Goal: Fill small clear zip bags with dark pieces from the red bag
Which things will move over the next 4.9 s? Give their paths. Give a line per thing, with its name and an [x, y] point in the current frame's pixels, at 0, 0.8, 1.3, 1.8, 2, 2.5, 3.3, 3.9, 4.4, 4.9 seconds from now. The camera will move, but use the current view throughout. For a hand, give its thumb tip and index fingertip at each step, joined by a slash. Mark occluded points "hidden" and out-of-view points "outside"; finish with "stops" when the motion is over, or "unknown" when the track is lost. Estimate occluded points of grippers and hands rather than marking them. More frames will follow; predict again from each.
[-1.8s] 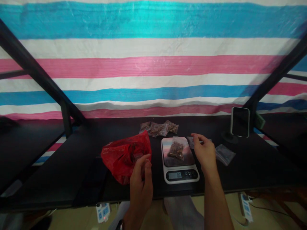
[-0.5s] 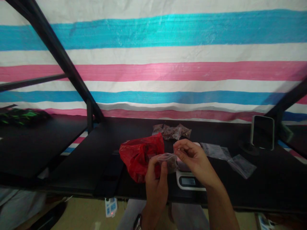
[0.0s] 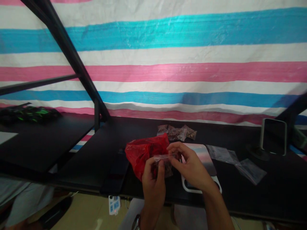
filled clear zip bag: [164, 165] [160, 168] [159, 169] [161, 169] [166, 156] [169, 130] [165, 132] stops
small clear zip bag: [217, 153] [217, 153] [217, 153] [217, 153] [217, 153] [217, 153] [218, 152] [181, 171] [161, 170] [144, 174]
left hand: [161, 160]/[161, 159] [158, 160]/[160, 161] [157, 162]/[161, 165] [158, 165]/[164, 167] [156, 167]/[156, 154] [146, 171]/[152, 161] [164, 171]/[172, 170] [182, 172]/[173, 158] [166, 171]/[161, 160] [148, 171]/[147, 165]
right hand: [169, 156]/[166, 151] [161, 159]/[159, 152] [161, 162]/[157, 151] [162, 165]/[156, 161] [172, 142]/[169, 141] [174, 124]/[174, 122] [208, 149]/[207, 149] [179, 172]/[177, 169] [167, 159]/[162, 154] [158, 156]/[156, 155]

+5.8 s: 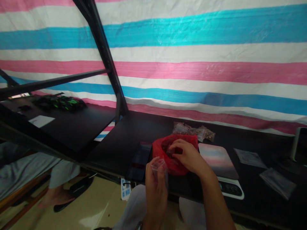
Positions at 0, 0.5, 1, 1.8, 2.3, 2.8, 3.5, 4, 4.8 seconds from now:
small clear zip bag: [159, 170] [158, 180] [159, 174] [161, 165] [164, 165] [163, 163] [172, 162] [170, 164] [169, 166]
small clear plastic scoop cup: [171, 151] [176, 148] [174, 152] [171, 149] [174, 144] [177, 146] [183, 151] [172, 156] [176, 144]
left hand: [159, 163]/[158, 159] [157, 176]/[155, 167] unknown
right hand: [174, 154]/[168, 151] [178, 151]/[174, 147] [176, 154]/[172, 151] [170, 151]/[165, 147] [175, 145]/[169, 141] [174, 154]/[169, 155] [187, 152]/[184, 144] [178, 160]/[170, 154] [177, 145]/[172, 142]

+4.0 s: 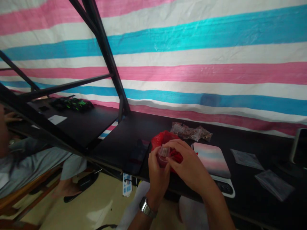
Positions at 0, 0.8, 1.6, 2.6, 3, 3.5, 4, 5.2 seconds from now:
small clear zip bag: [163, 160] [161, 162] [152, 162] [152, 161] [149, 163] [147, 165] [151, 166] [150, 164]
red plastic bag: [167, 147] [167, 147] [167, 158] [166, 156] [166, 159] [167, 158] [167, 157] [166, 160]
small clear plastic scoop cup: [164, 152] [172, 142] [170, 153] hidden hidden [174, 151] [170, 152] hidden
left hand: [168, 157]/[160, 148] [165, 157]/[160, 153] [157, 153]/[152, 153] [157, 153]/[153, 153] [153, 152]/[150, 153] [145, 153]/[144, 154] [155, 154]/[150, 156] [148, 154]/[148, 152]
right hand: [169, 156]/[161, 150] [173, 143]/[168, 141] [171, 151]/[166, 147] [168, 154]/[163, 152] [166, 154]/[164, 152] [173, 149]/[171, 147] [169, 154]/[166, 150] [169, 146]/[167, 145]

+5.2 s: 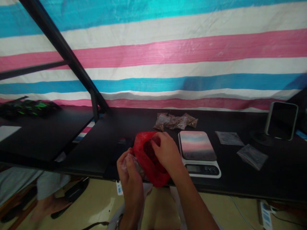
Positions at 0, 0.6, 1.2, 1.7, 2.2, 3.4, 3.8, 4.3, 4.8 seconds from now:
small clear zip bag: [133, 165] [138, 161] [140, 162] [140, 162] [138, 161] [144, 159] [141, 171] [147, 175] [147, 168]
red plastic bag: [151, 157] [158, 156] [161, 157] [162, 157] [160, 160] [148, 165] stops
small clear plastic scoop cup: hidden hidden hidden hidden hidden [144, 153] [167, 149] [165, 151] [161, 148]
left hand: [128, 154]/[130, 151] [127, 148]/[135, 146] [128, 148]/[135, 146] [129, 148]/[135, 146] [128, 149]/[138, 146] [154, 154]/[142, 148] [147, 161]/[138, 160] [152, 166]/[144, 164] [153, 159]/[145, 158]
right hand: [154, 141]/[152, 139] [152, 145]/[149, 144] [159, 148]/[155, 149] [158, 148]/[154, 147] [157, 144]/[152, 145] [149, 156]/[138, 152] [167, 152]/[162, 147] [163, 153]/[161, 153] [163, 143]/[161, 142]

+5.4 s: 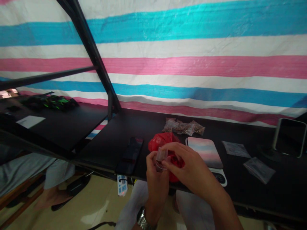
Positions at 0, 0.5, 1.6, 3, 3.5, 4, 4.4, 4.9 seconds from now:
small clear zip bag: [159, 164] [157, 162] [145, 160] [139, 162] [136, 164] [148, 187] [148, 184] [140, 176]
red plastic bag: [166, 151] [166, 151] [166, 151] [158, 151] [159, 154] [159, 155] [156, 152] [155, 152]
small clear plastic scoop cup: [162, 155] [173, 155] [163, 149] hidden [166, 151] [167, 154] [163, 155] hidden
left hand: [168, 158]/[158, 152] [162, 155]/[155, 153] [151, 152]/[146, 153] [145, 151]/[140, 154] [142, 152]/[138, 154] [152, 175]/[146, 170] [152, 170]/[146, 167] [141, 163]/[143, 162]
right hand: [165, 161]/[159, 153] [172, 154]/[169, 154] [161, 150]/[159, 146] [156, 150]/[153, 147] [165, 149]/[161, 148] [167, 157]/[161, 154] [161, 155]/[157, 153] [160, 156]/[157, 153]

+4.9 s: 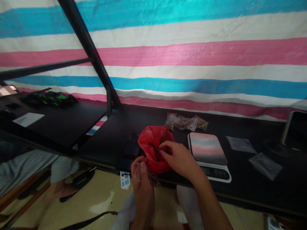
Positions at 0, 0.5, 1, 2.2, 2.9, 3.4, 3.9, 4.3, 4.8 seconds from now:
small clear zip bag: [141, 172] [140, 171] [142, 171] [148, 169] [157, 159] [158, 153] [150, 175] [151, 172] [154, 169]
small clear plastic scoop cup: hidden hidden hidden [167, 148] [167, 147] [159, 146] [169, 146] [168, 139] [162, 147]
left hand: [142, 159]/[144, 159] [140, 158]/[143, 157] [141, 159]/[146, 156] [153, 158]/[150, 156] [164, 152]/[159, 152] [168, 145]/[161, 145] [155, 161]/[151, 163] [154, 162]/[151, 164] [158, 159]/[156, 162]
right hand: [162, 152]/[158, 149] [161, 152]/[158, 149] [165, 149]/[161, 149] [171, 145]/[167, 145] [174, 145]/[169, 142] [165, 150]/[156, 143] [170, 148]/[166, 145] [166, 139]/[163, 137] [159, 144]/[157, 144]

